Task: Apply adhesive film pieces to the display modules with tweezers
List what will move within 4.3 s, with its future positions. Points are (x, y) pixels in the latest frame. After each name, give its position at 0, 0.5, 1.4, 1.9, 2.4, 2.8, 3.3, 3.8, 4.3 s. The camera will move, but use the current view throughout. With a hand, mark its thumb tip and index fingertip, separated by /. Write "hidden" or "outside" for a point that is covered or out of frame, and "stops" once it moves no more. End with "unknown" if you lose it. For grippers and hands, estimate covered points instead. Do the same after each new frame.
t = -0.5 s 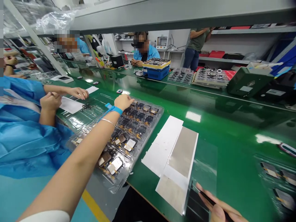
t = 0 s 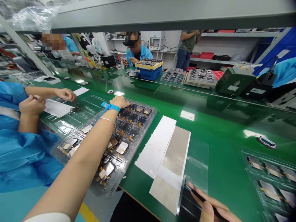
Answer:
black tweezers with tape wrap: hidden hidden (225, 199) (223, 197) (221, 196) (221, 196) outside outside (233, 220)
small display module: hidden (128, 102) (185, 211) (186, 200) (186, 200) (186, 200) (183, 190) (180, 183) (180, 180)
left hand: (127, 103)/(124, 100) (133, 103)/(132, 104) (186, 214)/(192, 220) (188, 207)/(190, 208) (187, 207)/(191, 206) (187, 206)/(192, 206) (183, 191)/(188, 193) (181, 185)/(192, 174) (181, 186)/(190, 169)

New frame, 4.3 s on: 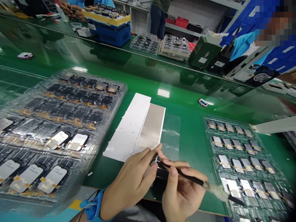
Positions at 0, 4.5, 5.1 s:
black tweezers with tape wrap: (200, 182) hidden (192, 161)
small display module: (154, 159) (33, 136) (33, 136)
small display module: (66, 76) (42, 78) (162, 182)
left hand: (155, 163)/(164, 145) (61, 85)/(65, 85) (164, 184)/(168, 182)

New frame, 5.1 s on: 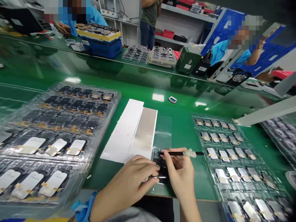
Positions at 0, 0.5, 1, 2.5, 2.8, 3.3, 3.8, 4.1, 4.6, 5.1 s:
black tweezers with tape wrap: (181, 154) (179, 151) (179, 150) (186, 170) (183, 168) (181, 165) (181, 164) (182, 165) stops
small display module: (156, 175) (156, 167) (157, 168) (147, 153) stops
left hand: (158, 177)/(162, 175) (155, 171)/(160, 169) (154, 172)/(160, 167) (148, 156)/(156, 139) (147, 156)/(155, 137) stops
right hand: (166, 153)/(170, 152) (164, 149)/(169, 149) (164, 149)/(170, 149) (164, 160)/(171, 163) (163, 158)/(169, 160) (162, 155)/(168, 159) (162, 156)/(168, 159) (162, 156)/(167, 158) (160, 157)/(166, 160) (159, 157)/(164, 159)

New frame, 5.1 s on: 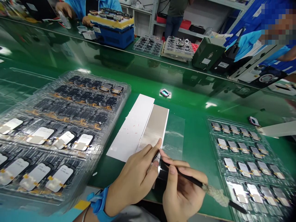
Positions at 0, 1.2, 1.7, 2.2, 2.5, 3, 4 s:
black tweezers with tape wrap: (202, 185) hidden hidden (181, 169) (186, 177) (189, 180) (170, 193)
small display module: (156, 155) (17, 133) (16, 134) hidden hidden hidden hidden
small display module: (106, 88) (106, 88) (106, 88) (106, 88) (107, 86) (103, 86) (135, 181)
left hand: (157, 160)/(165, 139) (27, 124)/(21, 130) (36, 158)/(51, 133) (92, 77)/(100, 73) (114, 88)/(114, 83) (108, 86)/(109, 83) (136, 193)/(146, 189)

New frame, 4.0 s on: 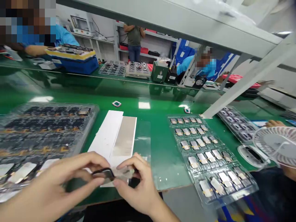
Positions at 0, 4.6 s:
small display module: (23, 172) (64, 156)
small display module: (4, 171) (36, 156)
clear plastic module tray: (39, 142) outside
left hand: (104, 179)/(112, 174) outside

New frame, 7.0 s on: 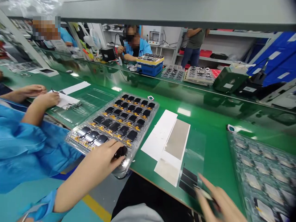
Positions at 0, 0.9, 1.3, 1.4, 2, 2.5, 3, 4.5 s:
black tweezers with tape wrap: (207, 195) (186, 165) (171, 174) (170, 173) (174, 150) (187, 149) (186, 153) (241, 195)
small display module with orange flex cable: (120, 152) (161, 155) (161, 153) (160, 153) (160, 155) (162, 153) (163, 152) (186, 175)
left hand: (122, 155)/(121, 151) (166, 156)/(159, 156) (165, 153)/(167, 155) (165, 152)/(167, 155) (165, 153)/(166, 155) (165, 152)/(164, 154) (166, 151)/(167, 153) (189, 178)/(192, 180)
right hand: (190, 183)/(194, 169) (169, 156)/(168, 158) (171, 157)/(168, 153) (171, 157)/(168, 152) (170, 148)/(170, 151) (169, 149)/(168, 156) (169, 149)/(170, 155) (222, 185)/(226, 187)

